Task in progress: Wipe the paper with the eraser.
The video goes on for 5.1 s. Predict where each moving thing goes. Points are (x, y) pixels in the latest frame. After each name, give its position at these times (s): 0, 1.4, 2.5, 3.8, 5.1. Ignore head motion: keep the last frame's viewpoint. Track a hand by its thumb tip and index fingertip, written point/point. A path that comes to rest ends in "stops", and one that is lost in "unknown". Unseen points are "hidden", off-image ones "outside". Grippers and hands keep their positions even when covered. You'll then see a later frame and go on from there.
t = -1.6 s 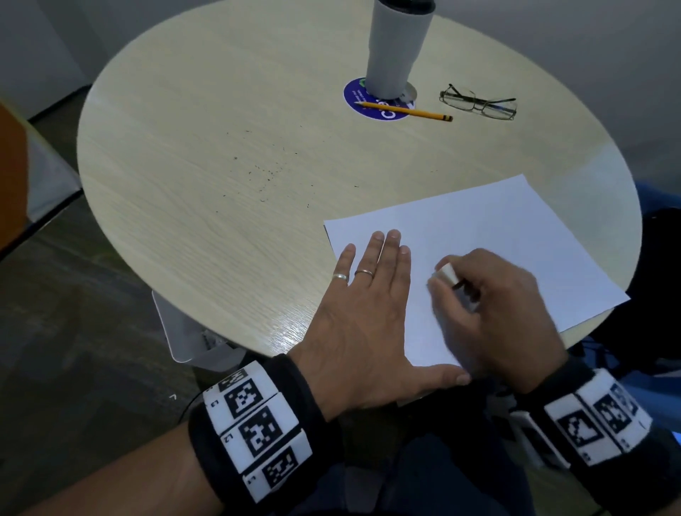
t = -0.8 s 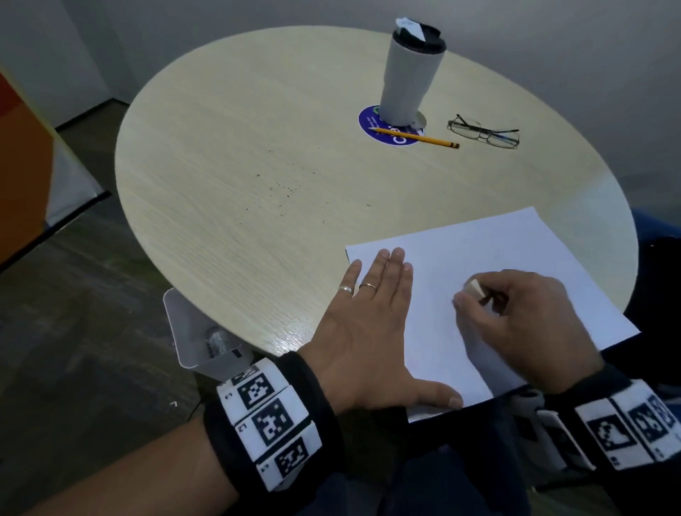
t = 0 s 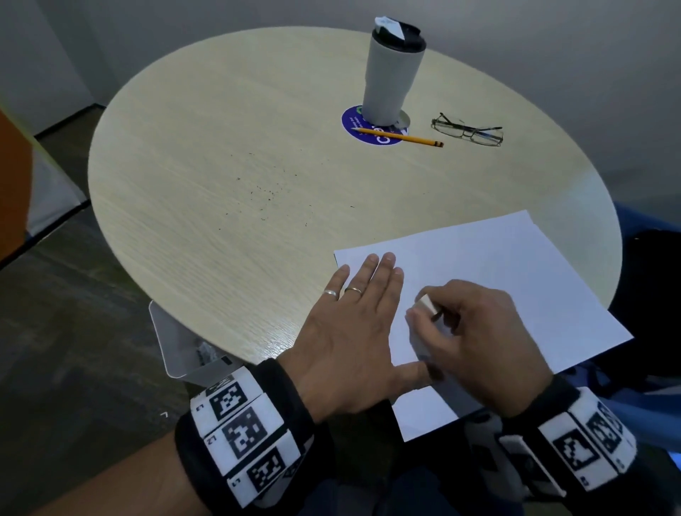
white eraser: (427, 306) (442, 307) (440, 300) (427, 297) (431, 289)
white sheet of paper: (468, 275) (481, 281) (465, 275) (472, 271) (468, 262)
left hand: (439, 364)/(400, 263) (446, 378)/(409, 270) (454, 374)/(394, 248) (453, 378)/(399, 249) (455, 372)/(398, 248)
right hand: (417, 312)/(439, 333) (429, 309)/(449, 333) (431, 306)/(445, 323) (419, 305)/(431, 325) (424, 293)/(441, 312)

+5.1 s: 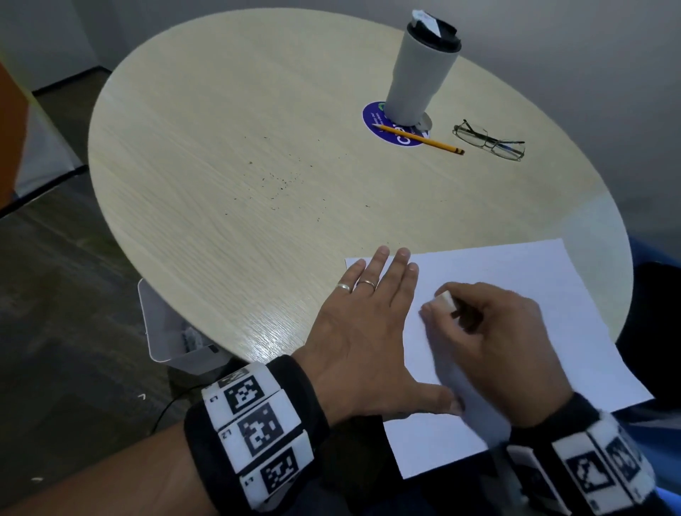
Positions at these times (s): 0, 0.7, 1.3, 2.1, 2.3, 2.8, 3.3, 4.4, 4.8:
white eraser: (445, 303) (523, 291) (523, 293) (544, 292) (543, 291) (548, 341) (468, 351) (476, 362) (499, 346)
white sheet of paper: (484, 279) (472, 337) (482, 336) (482, 336) (482, 336) (471, 332) (467, 316) (463, 328) (460, 328)
left hand: (464, 395)/(414, 256) (464, 401)/(437, 276) (414, 287)/(386, 213) (466, 388)/(480, 314) (432, 303)/(394, 218) (462, 382)/(428, 277) (465, 379)/(434, 276) (473, 392)/(433, 276) (480, 399)/(433, 278)
right hand: (436, 307)/(454, 329) (510, 287)/(506, 291) (508, 284)/(507, 294) (528, 282)/(534, 294) (532, 281)/(535, 288) (529, 347)/(531, 347) (450, 357)/(458, 352) (456, 371)/(468, 384) (478, 350)/(489, 362)

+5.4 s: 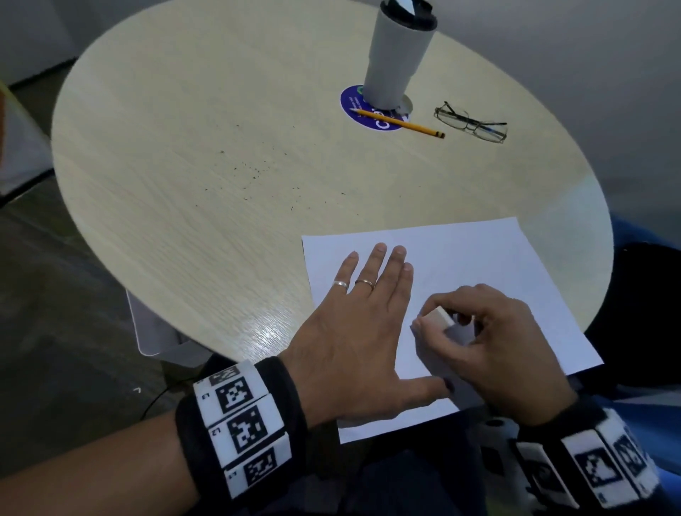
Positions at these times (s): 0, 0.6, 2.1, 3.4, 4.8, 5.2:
white eraser: (437, 319) (437, 317) (463, 279) (446, 274) (498, 308) (487, 334)
white sheet of paper: (438, 289) (438, 287) (432, 317) (427, 323) (447, 320) (445, 319)
left hand: (450, 381)/(407, 264) (449, 381)/(408, 263) (455, 383)/(414, 262) (448, 388)/(411, 266) (460, 389)/(419, 263) (462, 389)/(421, 262)
right hand: (424, 326)/(427, 329) (428, 321)/(429, 328) (447, 278)/(456, 297) (433, 277)/(442, 292) (481, 306)/(489, 319) (471, 330)/(481, 344)

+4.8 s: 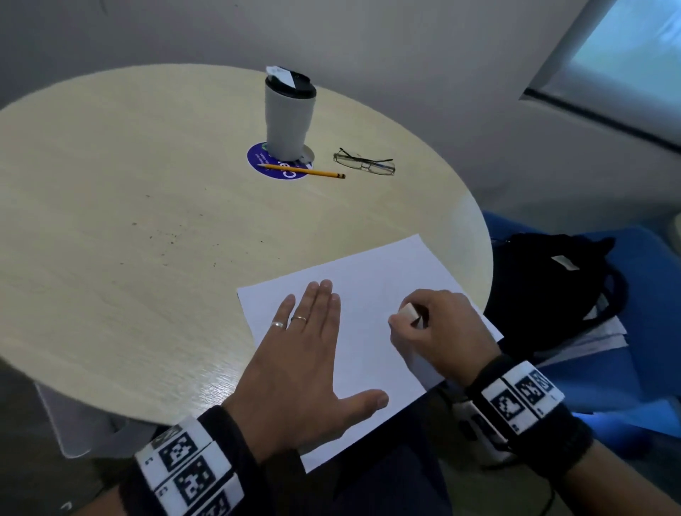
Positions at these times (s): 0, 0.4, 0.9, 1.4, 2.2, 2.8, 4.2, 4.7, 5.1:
white eraser: (409, 314) (404, 339) (443, 313) (416, 312) (387, 323) (372, 322) (398, 298) stops
white sheet of paper: (367, 335) (363, 334) (365, 339) (352, 336) (346, 340) stops
left hand: (387, 392)/(336, 291) (388, 391)/(338, 290) (364, 386)/(333, 292) (380, 381)/(337, 293) (379, 384)/(325, 290) (379, 383)/(325, 290) (373, 373)/(360, 297) (320, 325)/(311, 262) (315, 330)/(293, 263)
right hand: (396, 316)/(404, 325) (391, 338)/(401, 348) (426, 309)/(433, 306) (404, 313)/(402, 303) (378, 329)/(389, 343) (361, 326)/(377, 344) (385, 295)/(388, 305) (390, 295)/(389, 304) (395, 289)/(389, 297)

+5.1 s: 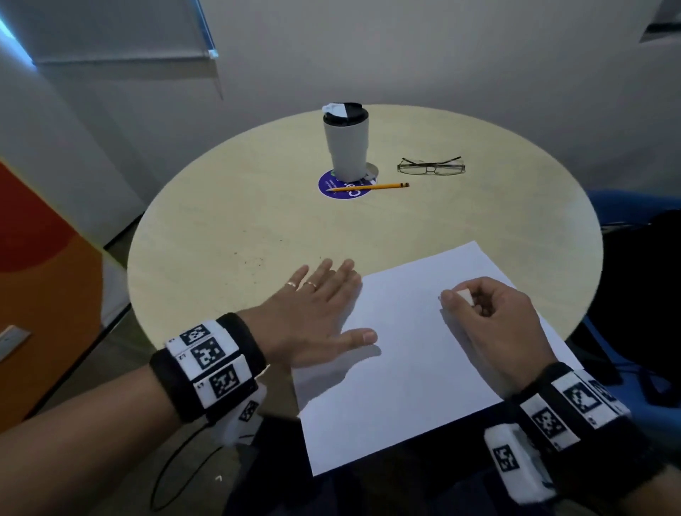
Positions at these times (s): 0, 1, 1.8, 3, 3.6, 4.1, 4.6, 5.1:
white eraser: (462, 298) (441, 332) (433, 310) (456, 285) (425, 301) (466, 281) (442, 305) (464, 292)
left hand: (370, 334)/(352, 274) (417, 371)/(379, 295) (421, 370)/(382, 295) (421, 370)/(380, 295) (420, 372)/(381, 296) (424, 370)/(384, 290) stops
right hand: (449, 291)/(449, 300) (429, 339)/(435, 343) (424, 318)/(426, 321) (441, 289)/(447, 281) (416, 308)/(424, 321) (450, 281)/(452, 289) (430, 311)/(443, 322) (450, 301)/(462, 311)

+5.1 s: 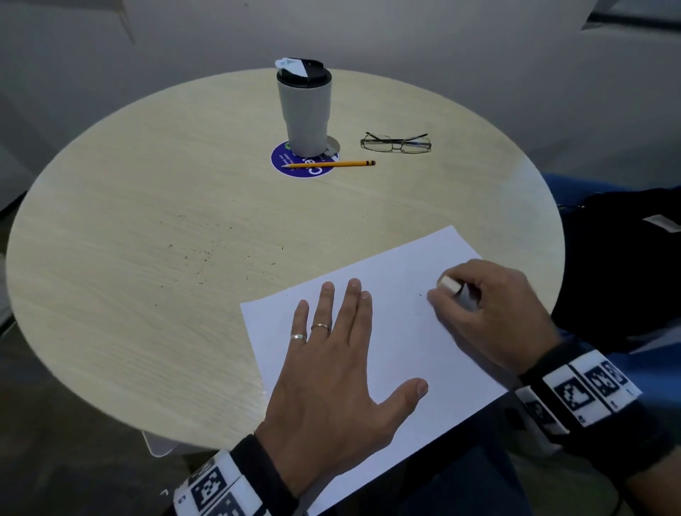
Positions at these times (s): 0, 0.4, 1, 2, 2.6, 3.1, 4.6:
white eraser: (449, 285) (455, 278) (422, 294) (483, 269) (484, 269) (481, 270) (428, 268)
white sheet of paper: (392, 351) (394, 353) (388, 354) (442, 346) (411, 341) (407, 350) (389, 350)
left hand: (424, 380)/(368, 287) (421, 380)/(367, 289) (416, 384)/(365, 294) (459, 406)/(435, 309) (428, 361)/(387, 276) (399, 361)/(367, 294) (404, 370)/(362, 292)
right hand: (434, 294)/(447, 305) (437, 285)/(445, 287) (412, 302)/(428, 312) (473, 260)/(471, 275) (471, 261)/(475, 271) (465, 272)/(471, 268) (413, 276)/(423, 282)

